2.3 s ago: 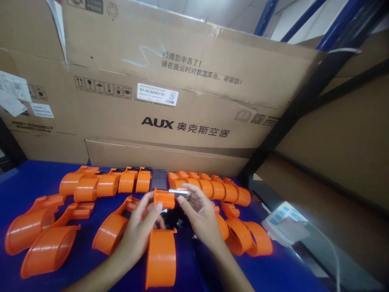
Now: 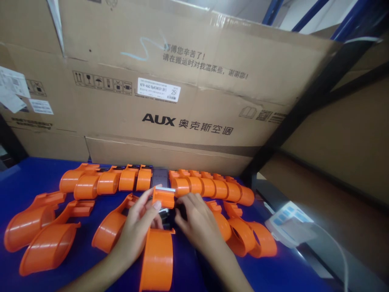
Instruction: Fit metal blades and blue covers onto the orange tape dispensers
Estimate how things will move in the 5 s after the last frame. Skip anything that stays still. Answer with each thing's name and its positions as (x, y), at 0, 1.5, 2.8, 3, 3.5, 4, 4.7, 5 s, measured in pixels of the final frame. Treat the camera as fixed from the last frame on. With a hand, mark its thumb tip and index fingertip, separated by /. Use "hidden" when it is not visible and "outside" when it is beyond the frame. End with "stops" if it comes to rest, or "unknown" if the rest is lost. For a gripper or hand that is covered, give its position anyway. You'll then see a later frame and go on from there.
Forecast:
orange tape dispenser: (158, 243) (155, 246) (159, 246) (159, 246) (160, 245) (160, 246) (158, 259) (161, 259)
black roller: hidden (161, 194) (161, 197) (161, 197) (160, 197) (162, 198) (168, 208) (168, 209)
blue side cover: hidden hidden (183, 196) (182, 197) (175, 205) (174, 209) (178, 218) (174, 221)
left hand: (160, 199)/(160, 188) (160, 207)/(160, 192) (165, 200)/(165, 195) (166, 202)/(164, 196) (165, 201)/(164, 198) (166, 204)/(164, 198) (172, 214)/(169, 190) (177, 233)/(176, 195)
right hand: (179, 207)/(176, 206) (188, 197)/(181, 189) (186, 194)/(186, 201) (184, 197)/(184, 201) (177, 207)/(178, 211) (176, 210)/(178, 218) (182, 207)/(173, 191) (177, 214)/(176, 200)

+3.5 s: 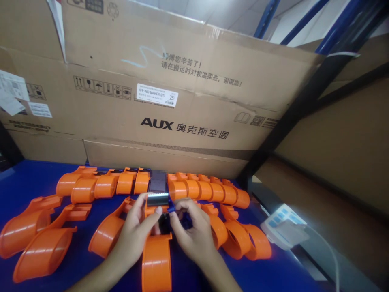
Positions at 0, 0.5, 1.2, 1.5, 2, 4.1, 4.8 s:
orange tape dispenser: (157, 248) (157, 250) (155, 262) (158, 262) (154, 262) hidden (170, 224)
black roller: (158, 200) (159, 201) (165, 211) (165, 212) hidden hidden hidden
blue side cover: (173, 208) (172, 212) (175, 220) (171, 224) (166, 216) hidden (155, 215)
long translucent blue cover: hidden hidden hidden hidden hidden (169, 207) (180, 209)
left hand: (163, 204)/(161, 201) (164, 207)/(161, 201) (169, 217)/(167, 193) (174, 236)/(174, 198) (168, 216)/(170, 199) unknown
right hand: (174, 210)/(176, 214) (173, 213)/(175, 221) (179, 210)/(170, 194) (174, 216)/(173, 203) (170, 212)/(174, 206) (173, 211)/(169, 197) (176, 214)/(172, 198)

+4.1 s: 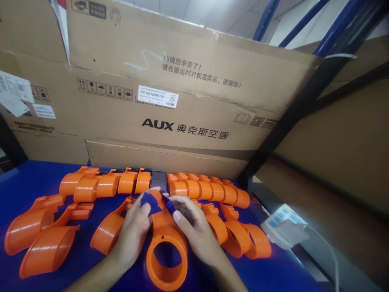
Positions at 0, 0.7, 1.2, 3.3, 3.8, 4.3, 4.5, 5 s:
orange tape dispenser: hidden (171, 222) (157, 212) (175, 214) (89, 215) (82, 223) (90, 224) (82, 234)
black roller: hidden hidden hidden (194, 183) (127, 173) (108, 195) (109, 204) (111, 204)
blue side cover: hidden (156, 214) (145, 217) (202, 198) (122, 198) hidden hidden hidden
long translucent blue cover: (170, 206) (181, 208) (172, 212) (192, 203) hidden hidden hidden hidden
right hand: (174, 210)/(169, 197) (176, 212)/(173, 197) (166, 224)/(170, 192) unknown

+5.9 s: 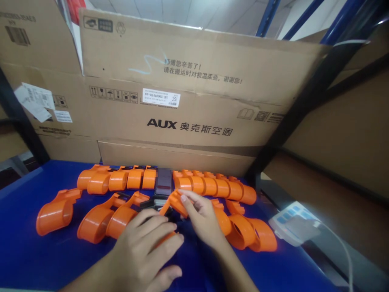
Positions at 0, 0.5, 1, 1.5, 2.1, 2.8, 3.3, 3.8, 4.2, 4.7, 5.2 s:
orange tape dispenser: (169, 217) (171, 232) (148, 224) (149, 222) (151, 223) (155, 228) (162, 231) (162, 231) (163, 231) (163, 229) (167, 230)
metal blade: hidden hidden hidden hidden hidden (184, 192) (187, 188) (185, 188) (183, 189) (178, 185) (171, 186)
left hand: (176, 270)/(190, 240) (180, 197)/(183, 197) (149, 187)/(152, 198) (149, 185)/(149, 197) (152, 187)/(153, 197) (155, 189)/(157, 194) (162, 192)/(163, 194) (161, 192)/(162, 197) (161, 194)/(163, 196) (159, 190)/(162, 192) (165, 195)/(168, 194)
right hand: (181, 193)/(174, 191) (188, 186)/(180, 186) (173, 203)/(166, 199) (175, 212)/(166, 208) (174, 206)/(167, 208) (190, 187)/(195, 183) (195, 186)/(201, 182) (193, 187)/(199, 190) (190, 188)/(195, 188) (187, 191)/(186, 186) (181, 195)/(177, 191)

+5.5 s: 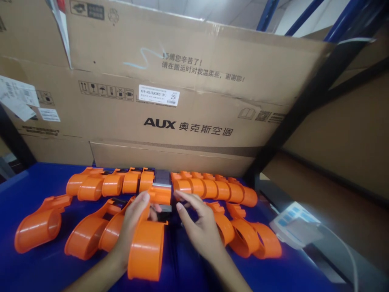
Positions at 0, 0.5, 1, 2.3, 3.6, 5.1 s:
orange tape dispenser: (148, 236) (146, 242) (153, 245) (167, 245) (159, 249) (162, 247)
metal blade: (162, 185) (162, 189) (168, 193) hidden hidden hidden
black roller: hidden (169, 216) (173, 220) (171, 197) (162, 200) (163, 200)
left hand: (150, 192)/(154, 203) (152, 196)/(155, 205) (159, 198)/(161, 209) (164, 206)/(165, 196) (165, 208)/(163, 204) (165, 206)/(165, 204)
right hand: (179, 203)/(175, 190) (172, 216)/(166, 214) (171, 216)/(166, 211) (182, 202)/(178, 193) (176, 216)/(174, 219) (176, 209)/(180, 214)

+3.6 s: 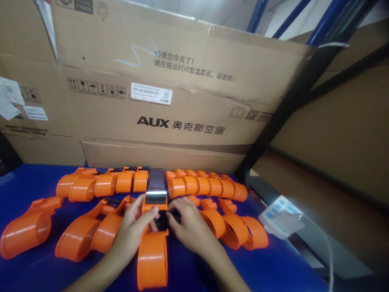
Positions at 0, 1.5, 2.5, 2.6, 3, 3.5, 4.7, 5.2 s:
orange tape dispenser: (153, 246) (156, 244) (154, 252) (156, 256) (154, 261) (142, 245) (153, 251) (149, 245)
black roller: (156, 198) (157, 198) (161, 204) (163, 206) hidden hidden hidden hidden
blue side cover: hidden (171, 206) (172, 210) (173, 213) (162, 215) (126, 201) (144, 208) (134, 204)
left hand: (159, 205)/(157, 202) (159, 203)/(159, 201) (164, 208)/(162, 191) (166, 212)/(157, 185) (165, 216)/(166, 194) (120, 198)/(148, 189) (147, 201)/(157, 193) (136, 198)/(155, 188)
right hand: (170, 213)/(168, 216) (170, 206)/(174, 210) (178, 202)/(175, 188) (177, 203)/(170, 190) (165, 213)/(169, 202) (167, 209)/(165, 209) (169, 209)/(170, 206) (165, 221)/(166, 210)

